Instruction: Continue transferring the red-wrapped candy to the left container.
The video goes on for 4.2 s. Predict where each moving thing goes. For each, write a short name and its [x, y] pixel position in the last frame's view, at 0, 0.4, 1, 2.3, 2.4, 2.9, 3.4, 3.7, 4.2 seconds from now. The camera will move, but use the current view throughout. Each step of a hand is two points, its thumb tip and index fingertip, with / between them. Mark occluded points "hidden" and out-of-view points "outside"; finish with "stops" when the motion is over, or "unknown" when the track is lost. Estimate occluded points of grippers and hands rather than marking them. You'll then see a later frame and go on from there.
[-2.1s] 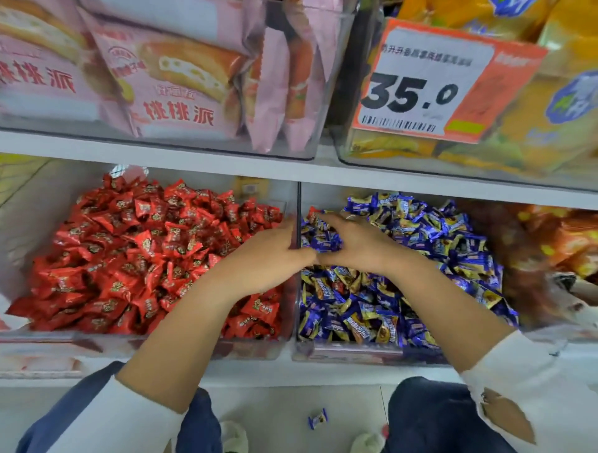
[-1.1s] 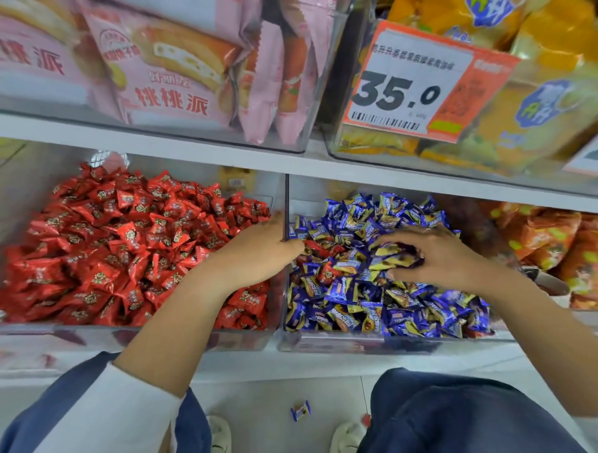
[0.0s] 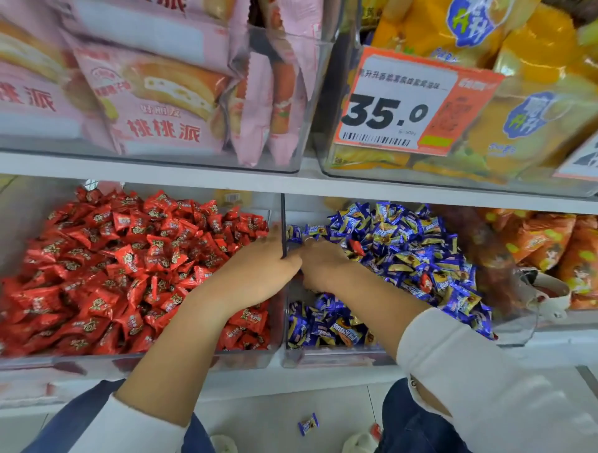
left hand: [302, 252]/[293, 226] [300, 252]/[304, 234] [298, 249]/[299, 231] [343, 254]/[332, 243] [334, 251]/[319, 250] [360, 245]/[348, 259] [388, 250]/[391, 238] [367, 260]/[391, 253] [333, 249]/[350, 219]
right hand: [304, 273]/[292, 251] [395, 251]/[397, 229] [301, 296]/[289, 245] [428, 268]/[425, 246] [429, 267]/[428, 244] [404, 263]/[407, 237] [394, 274]/[390, 254] [450, 283]/[445, 256] [414, 290]/[402, 273]

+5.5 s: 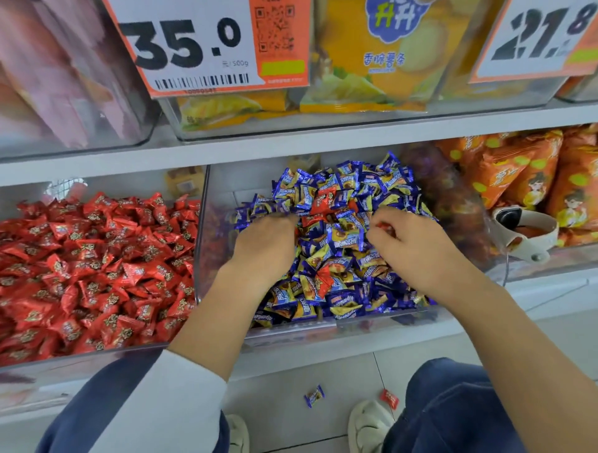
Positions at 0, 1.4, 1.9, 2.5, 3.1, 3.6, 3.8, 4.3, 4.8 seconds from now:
bunch of red-wrapped candies: [384, 229] [355, 203] [359, 172] [315, 206] [336, 287] [320, 243] [236, 243] hidden hidden
bunch of red-wrapped candies: hidden [321, 213] [295, 199] [277, 242] [280, 241] [217, 230] [110, 230] hidden hidden
left hand: [276, 238]/[296, 212] [329, 222]/[319, 198] [313, 194]/[294, 187] [285, 245]/[273, 249] [271, 257]/[276, 248] [237, 222]/[234, 223] [143, 219]/[145, 221] [81, 206]/[90, 201] [223, 232]/[234, 217]
right hand: [365, 228]/[374, 242] [352, 209]/[355, 196] [345, 176]/[360, 186] [309, 211]/[319, 203] [313, 304]/[309, 279] [306, 247]/[297, 248] [218, 245]/[199, 247] [193, 230]/[180, 221] [240, 285]/[231, 240]

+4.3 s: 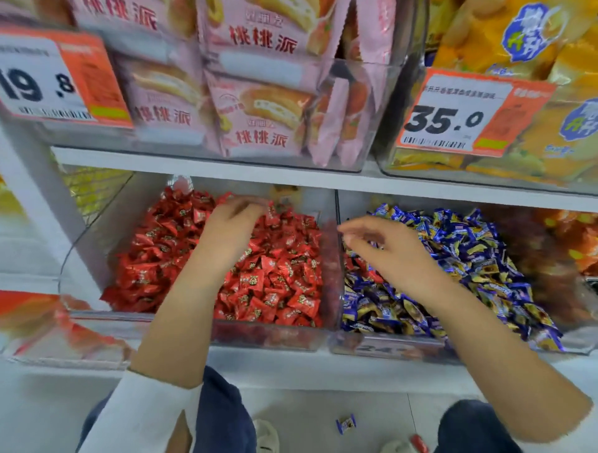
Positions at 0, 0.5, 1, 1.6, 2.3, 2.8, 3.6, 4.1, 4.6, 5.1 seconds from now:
bunch of red-wrapped candies: hidden hidden [380, 245] [495, 274] [514, 273] [495, 280] [509, 273] [479, 248] [451, 259] [465, 254]
left hand: [265, 204]/[274, 202] [357, 247]/[360, 236] [358, 248]/[357, 234] [387, 227]/[397, 217] [436, 234]/[438, 242] [371, 265]/[369, 270] [386, 266]/[422, 285] [392, 252]/[391, 249] [402, 262]/[404, 248] [420, 235]/[392, 249]
right hand: [343, 240]/[332, 231] [342, 294]/[331, 254] [375, 257]/[378, 244] [479, 274]/[467, 261] [513, 265]/[493, 250] [474, 277]/[481, 275] [477, 263]/[508, 287] [471, 243]/[458, 228] [442, 260]/[432, 242] [456, 248]/[459, 244]

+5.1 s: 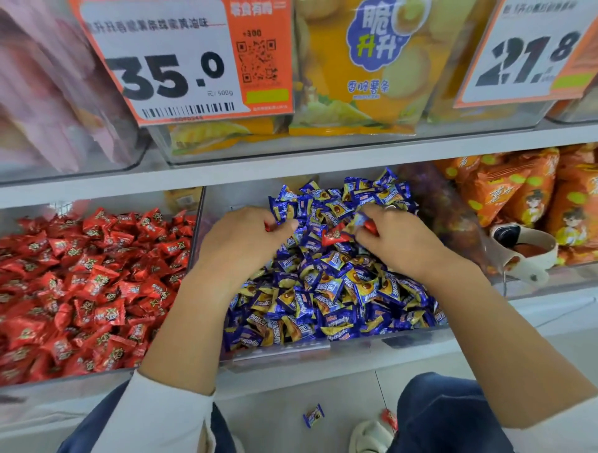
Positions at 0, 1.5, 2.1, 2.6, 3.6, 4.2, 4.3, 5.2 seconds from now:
bunch of red-wrapped candies: [364, 227] [283, 250] hidden hidden hidden hidden hidden hidden
left hand: [298, 219]/[276, 240] [149, 225]/[169, 239] [173, 225]/[181, 220] [212, 265]/[221, 233] [213, 262]/[211, 219] stops
right hand: [351, 223]/[359, 216] [277, 236]/[252, 242] [249, 229]/[237, 222] [254, 333]/[225, 325] [282, 337]/[251, 337] [281, 257]/[291, 249] [303, 240]/[315, 232] [293, 269]/[271, 255]

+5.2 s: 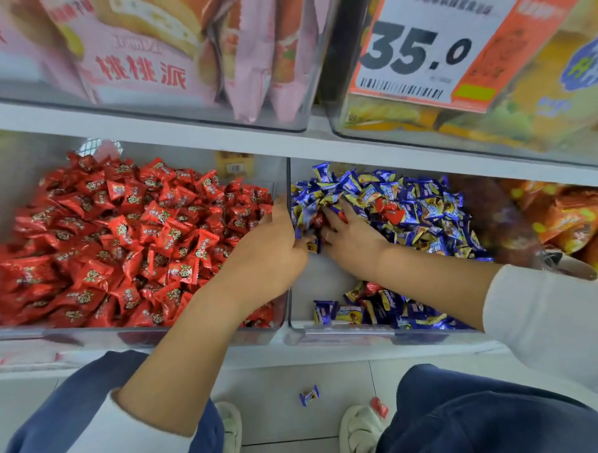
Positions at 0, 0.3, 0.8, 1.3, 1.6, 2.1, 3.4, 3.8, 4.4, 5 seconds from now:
bunch of red-wrapped candies: hidden hidden hidden hidden hidden [425, 232] [463, 244] [417, 255] [498, 228] [411, 234]
bunch of red-wrapped candies: hidden hidden hidden hidden hidden hidden [399, 243] [390, 251] [361, 227] [346, 231]
left hand: [298, 235]/[292, 190] [298, 237]/[296, 195] [298, 236]/[296, 200] [299, 234]/[291, 196] [298, 236]/[291, 192] [296, 238]/[290, 202] [401, 258]/[406, 214] [393, 258]/[400, 241] [371, 226]/[356, 238] [350, 226]/[361, 214]
right hand: [342, 256]/[319, 239] [368, 235]/[360, 203] [380, 256]/[375, 230] [333, 255]/[314, 233] [353, 242]/[335, 216] [406, 229]/[415, 221] [452, 243]/[445, 228] [394, 259]/[397, 249] [481, 221]/[465, 215] [402, 240]/[416, 207]

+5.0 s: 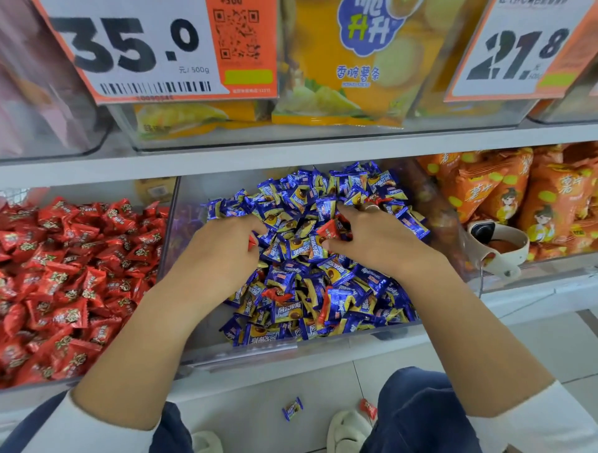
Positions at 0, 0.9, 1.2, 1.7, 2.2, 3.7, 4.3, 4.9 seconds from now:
bunch of red-wrapped candies: [334, 230] [352, 234] [348, 243] [335, 248] [400, 193] hidden hidden hidden
bunch of red-wrapped candies: [252, 241] hidden hidden [286, 283] [314, 288] hidden hidden hidden
red-wrapped candy: hidden hidden hidden hidden hidden [372, 207] [341, 189] [356, 256]
left hand: [252, 236]/[269, 219] [280, 289]/[273, 287] [258, 303]/[270, 284] [292, 289]/[306, 272] [330, 285]/[309, 277] [201, 221]/[175, 210] [192, 234]/[192, 183] [325, 233]/[283, 233]
right hand: [321, 239]/[337, 200] [353, 227]/[353, 233] [334, 235]/[343, 234] [323, 247]/[328, 227] [386, 195]/[390, 182] [365, 212]/[366, 187] [333, 190]/[337, 179] [347, 257]/[352, 261]

